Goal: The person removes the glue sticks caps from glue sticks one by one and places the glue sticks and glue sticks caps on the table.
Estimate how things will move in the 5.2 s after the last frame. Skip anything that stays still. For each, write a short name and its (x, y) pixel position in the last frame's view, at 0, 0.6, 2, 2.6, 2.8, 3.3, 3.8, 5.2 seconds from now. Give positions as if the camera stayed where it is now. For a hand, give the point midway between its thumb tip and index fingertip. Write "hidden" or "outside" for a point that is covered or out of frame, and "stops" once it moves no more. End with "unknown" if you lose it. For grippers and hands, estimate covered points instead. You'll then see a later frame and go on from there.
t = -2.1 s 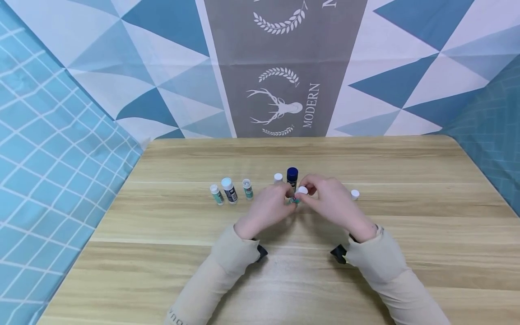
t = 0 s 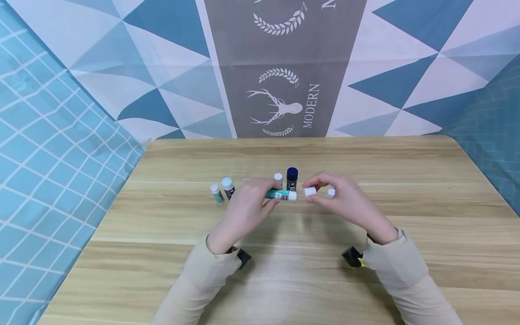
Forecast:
small teal glue stick: (280, 194) (270, 188) (255, 197) (252, 201) (251, 202) (250, 205) (250, 207) (246, 201)
white glue stick cap: (310, 191) (326, 185) (330, 204) (331, 209) (333, 210) (334, 210) (335, 210) hidden
left hand: (277, 195) (266, 190) (250, 199) (245, 202) (245, 202) (243, 201) (246, 195) (274, 187)
right hand: (302, 194) (318, 187) (325, 206) (328, 212) (329, 213) (331, 213) (332, 211) (280, 174)

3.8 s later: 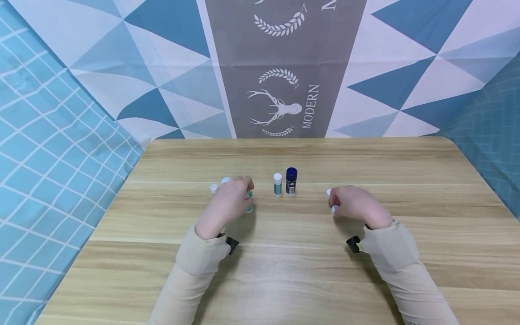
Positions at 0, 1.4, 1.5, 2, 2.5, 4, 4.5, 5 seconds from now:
small green glue stick: (278, 189) (278, 189) (278, 187) (278, 187) (277, 182) (282, 178) stops
white glue stick cap: (277, 178) (277, 178) (278, 178) (279, 179) (280, 176) (298, 178) (301, 177) (311, 172)
left hand: (245, 195) (274, 187) (274, 189) (274, 190) (272, 184) (279, 179) (279, 180) (276, 178)
right hand: (331, 211) (280, 174) (277, 175) (274, 180) (276, 177) (292, 180) (296, 179) (306, 174)

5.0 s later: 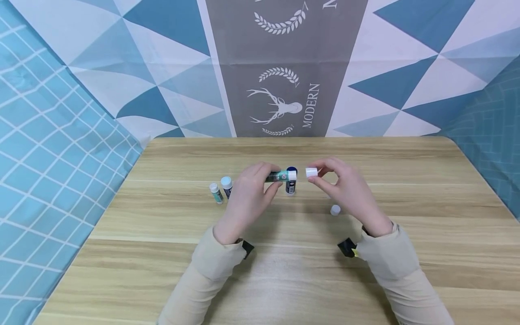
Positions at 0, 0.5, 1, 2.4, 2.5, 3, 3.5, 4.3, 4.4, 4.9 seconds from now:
small green glue stick: (280, 176) (271, 173) (250, 176) (225, 207) (225, 206) stops
white glue stick cap: (311, 172) (332, 175) (349, 186) (352, 205) stops
left hand: (276, 178) (271, 173) (247, 174) (212, 204) (212, 204) (214, 203) (215, 202) (251, 173) (264, 174) (284, 177)
right hand: (306, 174) (327, 177) (345, 187) (351, 207) (351, 206) (348, 209) (347, 209) (313, 179) (307, 176) (293, 169)

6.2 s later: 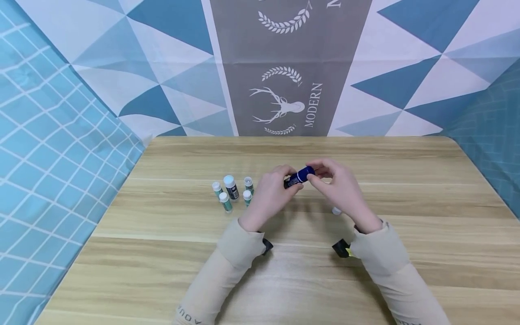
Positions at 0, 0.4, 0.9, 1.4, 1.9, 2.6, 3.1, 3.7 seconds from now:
large navy glue stick: (292, 181) (292, 181) (290, 184) (288, 187) (288, 185) (251, 185) (238, 200) (234, 207)
navy glue stick cap: (306, 173) (310, 177) (309, 183) (310, 185) (316, 184) (337, 192) (354, 208) (352, 219)
left hand: (296, 181) (296, 184) (293, 186) (292, 189) (287, 188) (255, 183) (234, 199) (228, 204)
right hand: (304, 171) (310, 175) (305, 181) (304, 184) (309, 185) (330, 194) (347, 208) (348, 220)

